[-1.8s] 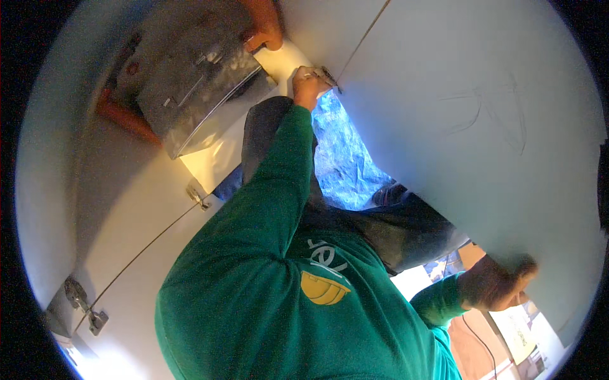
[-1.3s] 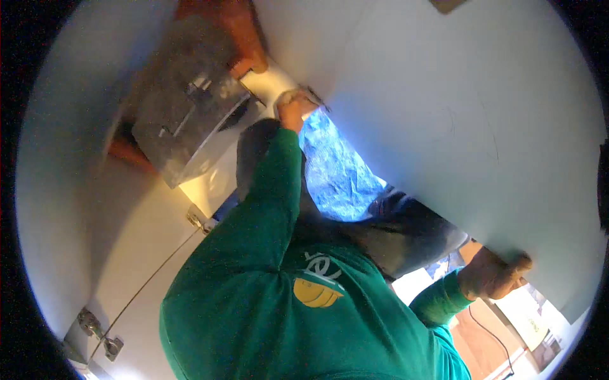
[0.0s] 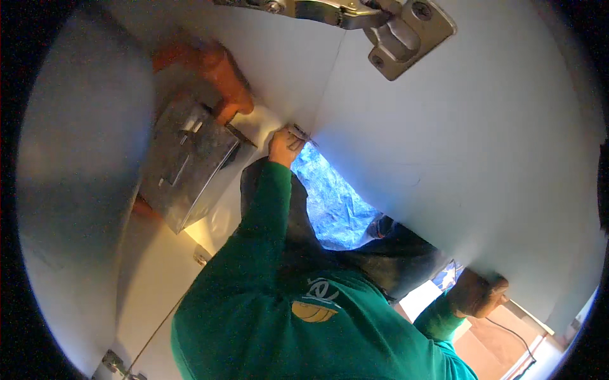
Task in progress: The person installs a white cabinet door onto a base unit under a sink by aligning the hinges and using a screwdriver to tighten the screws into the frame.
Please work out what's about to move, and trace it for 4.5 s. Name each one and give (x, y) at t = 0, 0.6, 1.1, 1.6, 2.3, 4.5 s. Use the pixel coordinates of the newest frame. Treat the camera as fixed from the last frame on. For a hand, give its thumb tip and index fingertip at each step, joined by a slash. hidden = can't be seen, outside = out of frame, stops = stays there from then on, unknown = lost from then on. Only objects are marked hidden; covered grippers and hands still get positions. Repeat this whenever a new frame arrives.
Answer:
white and wood-grain cabinet door with hinges: (433, 161) (434, 155) (433, 150) (436, 158) (428, 139) (426, 142)
right hand: (507, 287)/(515, 271) (508, 276)/(515, 260) (523, 272)/(528, 256) (513, 268)/(523, 248) (495, 276)/(515, 255) (472, 255)/(494, 245)

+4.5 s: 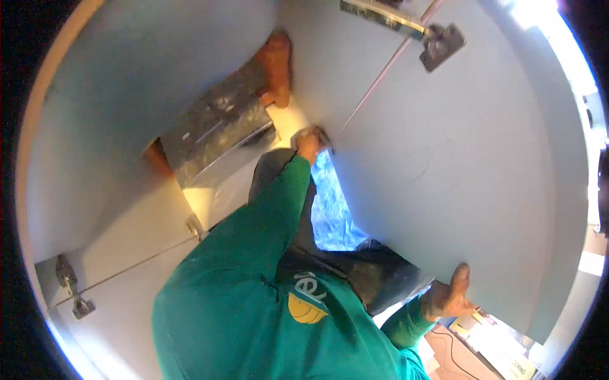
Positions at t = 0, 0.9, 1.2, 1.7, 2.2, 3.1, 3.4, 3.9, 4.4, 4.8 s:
white and wood-grain cabinet door with hinges: (440, 171) (454, 166) (474, 171) (478, 169) (463, 170) (465, 164) (463, 155) (463, 162) (456, 164) (456, 159)
left hand: (319, 132)/(321, 132) (361, 43)/(349, 26) (376, 24)/(359, 13) (365, 8)/(354, 2) outside outside outside outside outside outside
right hand: (467, 267)/(486, 263) (452, 253)/(467, 245) (456, 258)/(474, 250) (448, 271)/(474, 264) (464, 269)/(486, 258) (462, 261)/(485, 261) (465, 269)/(485, 259) (473, 262)/(492, 256) (459, 270)/(490, 267) (459, 272)/(487, 262)

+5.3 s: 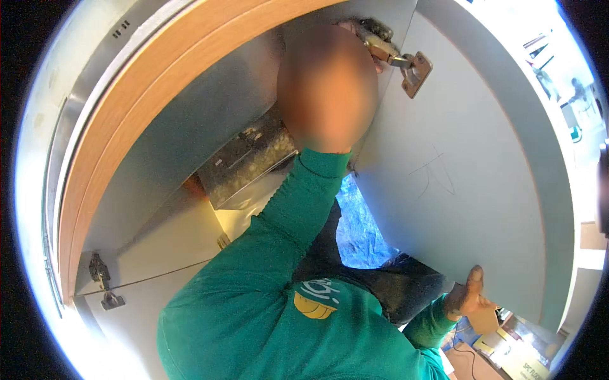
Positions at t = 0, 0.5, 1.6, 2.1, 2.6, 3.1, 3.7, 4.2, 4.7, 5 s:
white and wood-grain cabinet door with hinges: (449, 171) (453, 177) (442, 187) (445, 199) (447, 194) (454, 183) (460, 190) (435, 201) (430, 192) (425, 190)
left hand: (342, 31)/(345, 34) (341, 40)/(343, 35) (341, 43)/(339, 29) (339, 38)/(342, 27) (344, 41)/(343, 26) (355, 49)/(346, 30) (368, 57)/(356, 43) (342, 48)/(346, 36) (338, 47)/(340, 35) (332, 48)/(331, 35)
right hand: (480, 271)/(495, 266) (462, 271)/(489, 264) (423, 291)/(440, 281) (440, 291)/(455, 285) (447, 290)/(468, 283) (487, 275)/(503, 266) (462, 278)/(483, 273) (431, 290)/(447, 284) (438, 288)/(460, 280) (446, 283)/(465, 276)

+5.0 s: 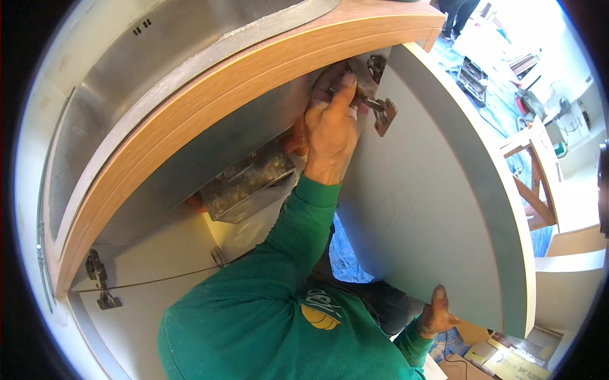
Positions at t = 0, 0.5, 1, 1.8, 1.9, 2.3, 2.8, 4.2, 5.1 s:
white and wood-grain cabinet door with hinges: (421, 199) (435, 199) (442, 191) (447, 188) (448, 189) (450, 188) (445, 189) stops
left hand: (351, 77)/(348, 64) (372, 82)/(371, 69) (372, 67)/(371, 53) (372, 77)/(363, 63) (370, 77)/(361, 64) (376, 71)/(366, 64) (376, 68)/(364, 60) (374, 70)/(364, 62) (368, 91)/(359, 70)
right hand: (439, 285)/(456, 279) (454, 286)/(470, 278) (465, 273)/(485, 264) (471, 283)/(493, 280) (471, 284)/(494, 279) (472, 282)/(489, 276) (470, 275)/(489, 266) (467, 277)/(484, 271) (457, 276)/(472, 268)

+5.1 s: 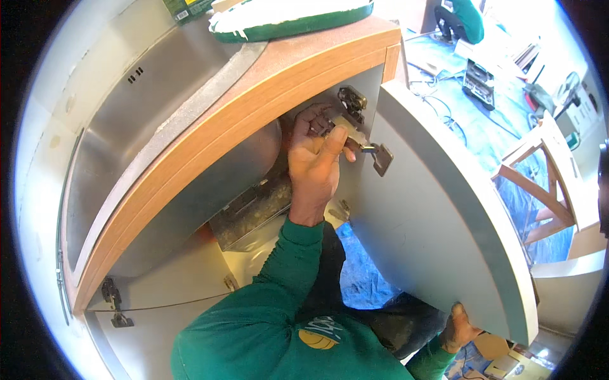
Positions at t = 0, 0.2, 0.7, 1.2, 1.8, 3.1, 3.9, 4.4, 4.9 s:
white and wood-grain cabinet door with hinges: (433, 223) (419, 252) (370, 279) (366, 278) (353, 283) (400, 267) (424, 220) (435, 215) (433, 212)
left hand: (339, 128)/(330, 104) (326, 157)/(328, 132) (305, 203)/(300, 170) (284, 214)/(286, 186) (278, 206)/(279, 183) (325, 181)/(319, 161) (342, 120)/(336, 101) (341, 114)/(339, 99) (344, 113)/(337, 101)
right hand: (459, 304)/(477, 294) (452, 313)/(469, 300) (423, 348)/(423, 321) (441, 363)/(417, 337) unknown

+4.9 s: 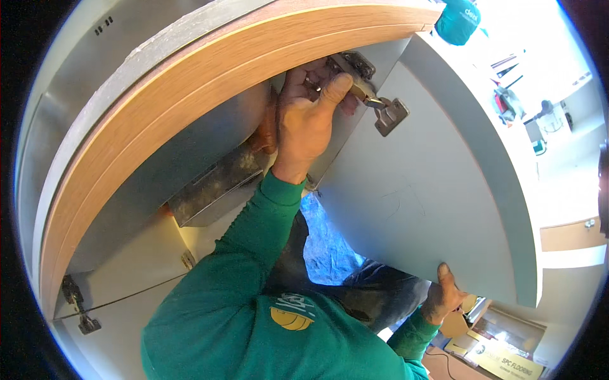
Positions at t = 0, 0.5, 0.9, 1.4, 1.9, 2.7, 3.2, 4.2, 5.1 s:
white and wood-grain cabinet door with hinges: (421, 192) (425, 195) (418, 200) (425, 204) (428, 205) (430, 206) (428, 211) (420, 189) (417, 193)
left hand: (343, 79)/(335, 66) (354, 86)/(337, 55) (294, 177)/(296, 175) (307, 191)/(309, 186) (308, 180)/(308, 172) (310, 178)/(309, 171) (312, 179)/(310, 177) (333, 132)/(306, 102) (359, 267)/(325, 130)
right hand: (444, 267)/(458, 255) (446, 265)/(458, 257) (459, 266)/(470, 255) (465, 270)/(473, 258) (468, 272)/(476, 260) (465, 276)/(475, 263) (465, 282)/(472, 271) (448, 277)/(463, 265) (444, 285)/(465, 272)

